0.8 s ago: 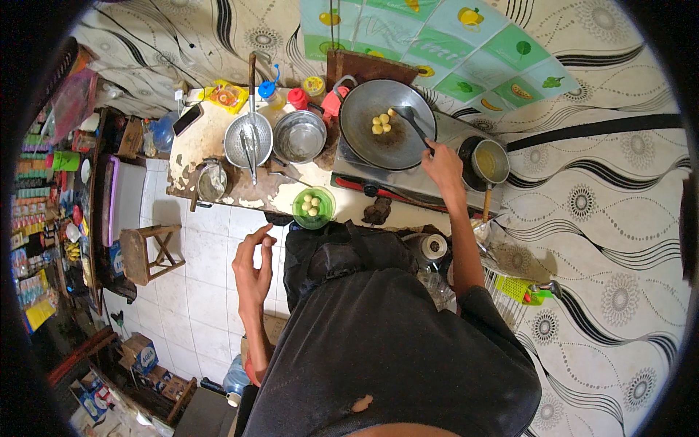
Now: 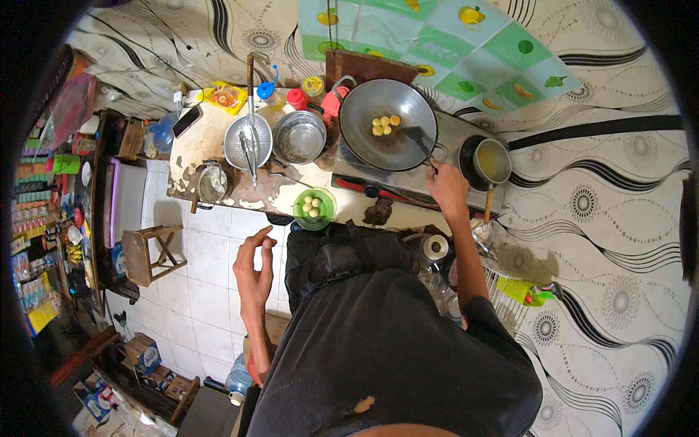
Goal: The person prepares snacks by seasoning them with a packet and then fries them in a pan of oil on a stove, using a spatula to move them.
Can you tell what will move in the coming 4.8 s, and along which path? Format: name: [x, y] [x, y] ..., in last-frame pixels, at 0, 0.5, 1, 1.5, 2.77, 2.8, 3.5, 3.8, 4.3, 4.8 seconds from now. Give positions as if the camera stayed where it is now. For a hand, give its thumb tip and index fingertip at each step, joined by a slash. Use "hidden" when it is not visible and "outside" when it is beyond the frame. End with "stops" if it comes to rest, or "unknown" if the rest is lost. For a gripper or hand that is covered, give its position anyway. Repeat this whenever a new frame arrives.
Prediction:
black spatula: [422, 145] [409, 142] [406, 138] [398, 127] [414, 131] [414, 130] [413, 132] [415, 142] [409, 128] [401, 117]
right hand: [433, 172]/[434, 161] [419, 174]/[420, 161] [417, 171]/[417, 158] [412, 159]/[413, 149] [433, 166]/[430, 153] [431, 165]/[429, 152] [432, 163]/[431, 153] [433, 172]/[432, 161] [428, 164]/[425, 150] [424, 154]/[420, 139]

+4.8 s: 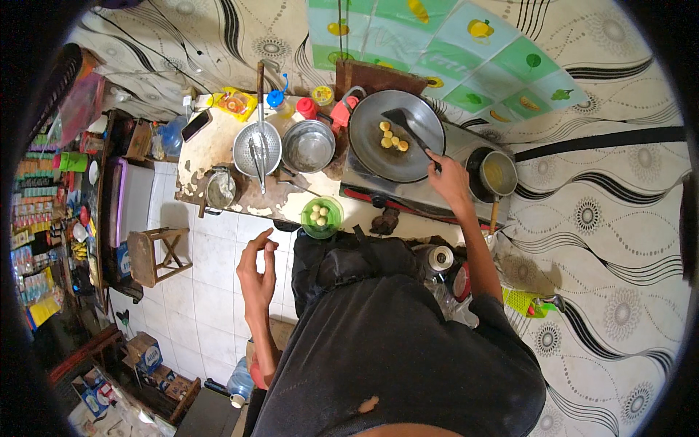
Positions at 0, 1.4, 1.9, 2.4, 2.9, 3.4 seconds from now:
black spatula: [410, 129] [398, 159] [402, 141] [414, 150] [391, 146] [408, 140]
right hand: [431, 166]/[428, 151] [407, 197]/[410, 182] [411, 181]/[412, 167] [425, 193]/[426, 178] [407, 188]/[406, 171] [421, 185]/[423, 168]

